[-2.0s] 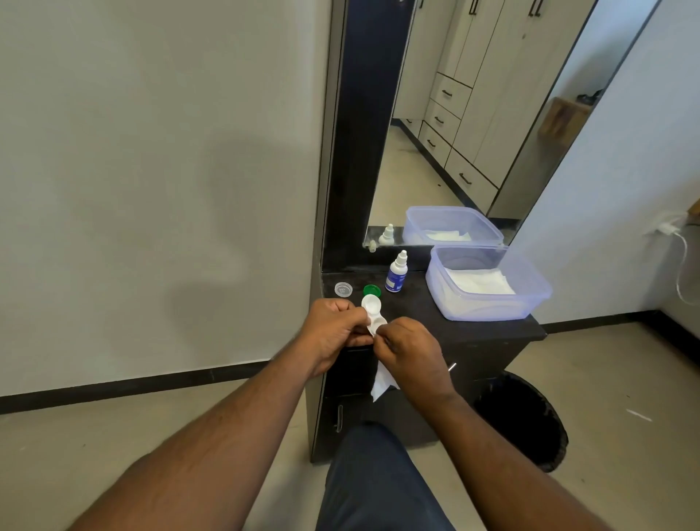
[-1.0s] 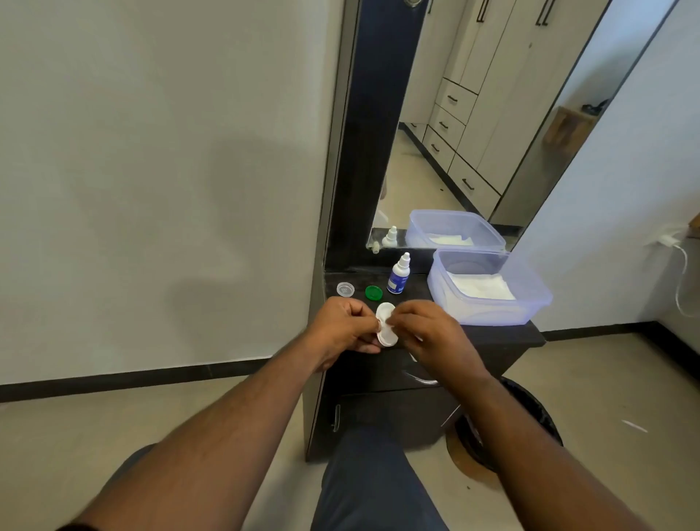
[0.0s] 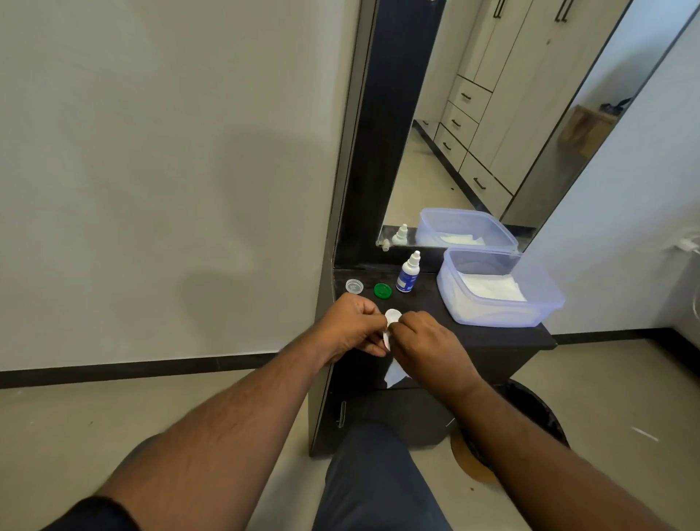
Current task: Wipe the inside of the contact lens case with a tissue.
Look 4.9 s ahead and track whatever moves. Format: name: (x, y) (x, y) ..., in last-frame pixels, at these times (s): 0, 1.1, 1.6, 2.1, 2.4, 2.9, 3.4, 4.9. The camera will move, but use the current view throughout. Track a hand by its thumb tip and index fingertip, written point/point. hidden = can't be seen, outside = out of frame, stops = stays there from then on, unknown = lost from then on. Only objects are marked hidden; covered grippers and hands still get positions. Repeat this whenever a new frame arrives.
white contact lens case: (390, 326) (394, 329) (392, 332) (391, 329) (392, 329) (389, 331) (392, 346) (387, 336)
crumpled white tissue: (394, 370) (424, 347) (411, 358) (395, 362) (394, 361) (406, 371) (422, 352) (393, 359)
right hand: (391, 350)/(395, 340) (412, 327)/(406, 316) (396, 329)/(394, 322) (392, 323)/(395, 328) (398, 317)/(393, 323) (396, 342)/(397, 333) (444, 355)/(421, 332) (409, 324)/(404, 328)

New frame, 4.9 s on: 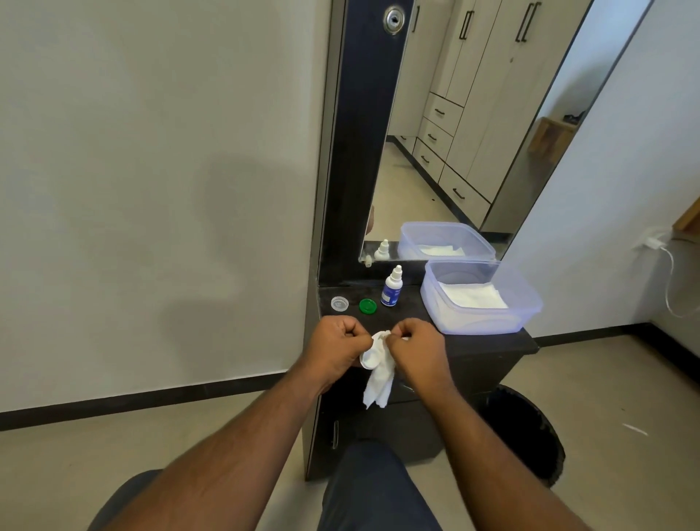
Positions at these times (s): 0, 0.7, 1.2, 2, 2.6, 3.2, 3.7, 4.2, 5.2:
white contact lens case: (373, 351) (371, 329) (376, 318) (370, 312) (361, 312) (360, 302) (365, 317) (380, 327) (370, 326)
crumpled white tissue: (381, 374) (367, 363) (394, 332) (393, 339) (383, 348) (379, 346) (388, 345) stops
left hand: (364, 345)/(370, 347) (356, 334)/(359, 337) (376, 328)/(379, 331) (363, 317)/(367, 319) (363, 322)/(360, 318) (367, 316)/(364, 312) (369, 322)/(370, 315) (374, 325)/(377, 326) (367, 319)/(371, 318)
right hand: (394, 338)/(389, 342) (372, 334)/(370, 339) (390, 310)/(387, 305) (394, 317)/(389, 305) (381, 322)/(380, 314) (378, 321)/(378, 312) (387, 319)/(384, 308) (395, 318)/(391, 308) (387, 320)/(381, 314)

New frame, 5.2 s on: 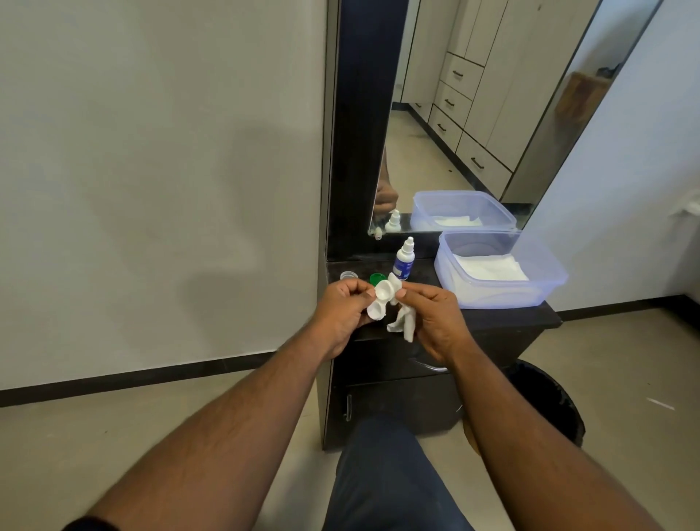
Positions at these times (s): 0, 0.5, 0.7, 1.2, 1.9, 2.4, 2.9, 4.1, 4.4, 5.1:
white contact lens case: (381, 300) (380, 304) (380, 298) (378, 305) (383, 298) (387, 312) (384, 316) (378, 305) stops
crumpled white tissue: (404, 316) (399, 317) (397, 315) (397, 312) (403, 312) (398, 306) (407, 318) (407, 322) (407, 323) (400, 299)
left hand: (377, 294)/(381, 292) (384, 297)/(389, 289) (384, 291)/(384, 284) (386, 287)/(387, 292) (379, 296)/(380, 295) (382, 307)/(384, 306) (382, 310)/(383, 310) (374, 303)/(376, 303) stops
right hand: (398, 294)/(392, 288) (387, 300)/(385, 286) (389, 295)/(390, 281) (390, 296)/(393, 281) (399, 293)/(402, 277) (405, 298)/(393, 286) (400, 299)/(380, 295) (396, 297)/(391, 292) (395, 298)/(391, 292) (392, 305)/(388, 297)

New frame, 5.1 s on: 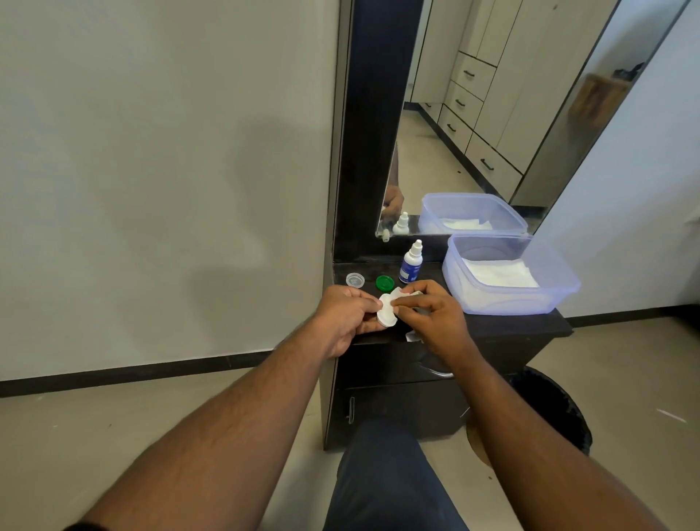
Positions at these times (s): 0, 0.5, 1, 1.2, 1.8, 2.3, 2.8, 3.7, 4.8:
crumpled white tissue: (406, 303) (404, 306) (402, 304) (410, 308) (413, 314) (409, 315) (387, 315) hidden (419, 339)
right hand: (398, 309)/(394, 300) (387, 305)/(386, 299) (395, 309)/(395, 302) (398, 307)/(399, 300) (398, 306)/(396, 300) (399, 314)/(392, 299) (386, 317)/(376, 307) (391, 318)/(383, 308) (399, 315)/(391, 309)

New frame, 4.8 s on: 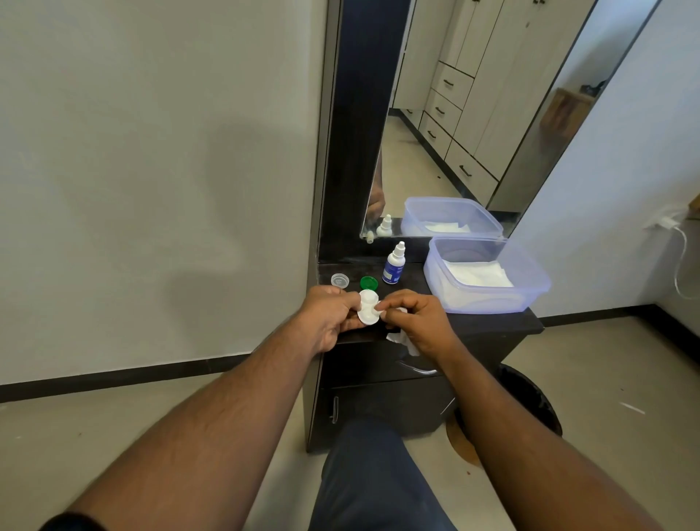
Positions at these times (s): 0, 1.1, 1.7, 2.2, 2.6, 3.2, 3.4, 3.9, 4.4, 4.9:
crumpled white tissue: (402, 337) (394, 329) (388, 328) (370, 318) (370, 315) (370, 311) (362, 315) (374, 335) (387, 357) (374, 363)
right hand: (383, 314)/(375, 308) (381, 319)/(378, 311) (378, 321)/(374, 313) (371, 332)/(365, 325) (360, 327)/(354, 323) (368, 323)/(366, 319) (364, 326)/(361, 319) (362, 331)/(360, 325) (380, 313)/(375, 305) (381, 316)/(378, 308)

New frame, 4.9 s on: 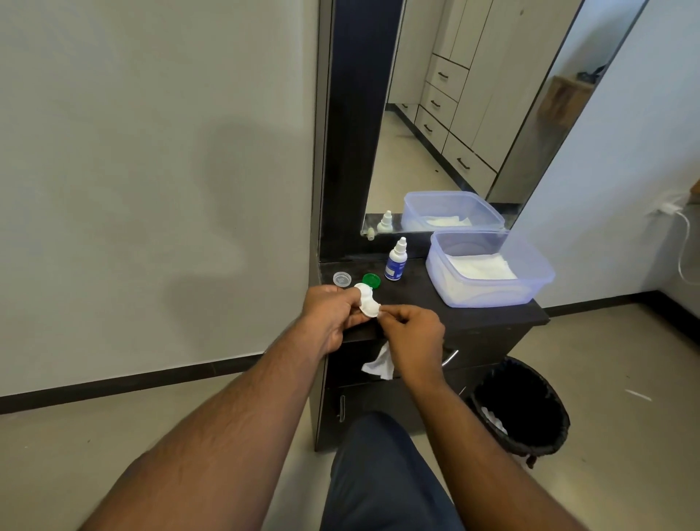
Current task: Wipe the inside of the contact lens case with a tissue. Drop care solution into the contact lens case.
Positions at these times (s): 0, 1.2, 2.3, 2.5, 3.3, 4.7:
white contact lens case: (366, 300) (381, 305) (368, 309) stops
crumpled white tissue: (381, 361) (418, 321) (511, 364) (546, 373) (546, 420) hidden
left hand: (361, 306)/(362, 297) (395, 296)/(368, 293) (486, 316)/(483, 311) (486, 324)/(485, 320) (464, 338)/(463, 330) (401, 258)/(409, 249)
right hand: (386, 313)/(383, 305) (413, 288)/(410, 284) (507, 351)/(508, 339) (541, 359)/(537, 347) (519, 314)/(519, 309) (381, 282)/(396, 275)

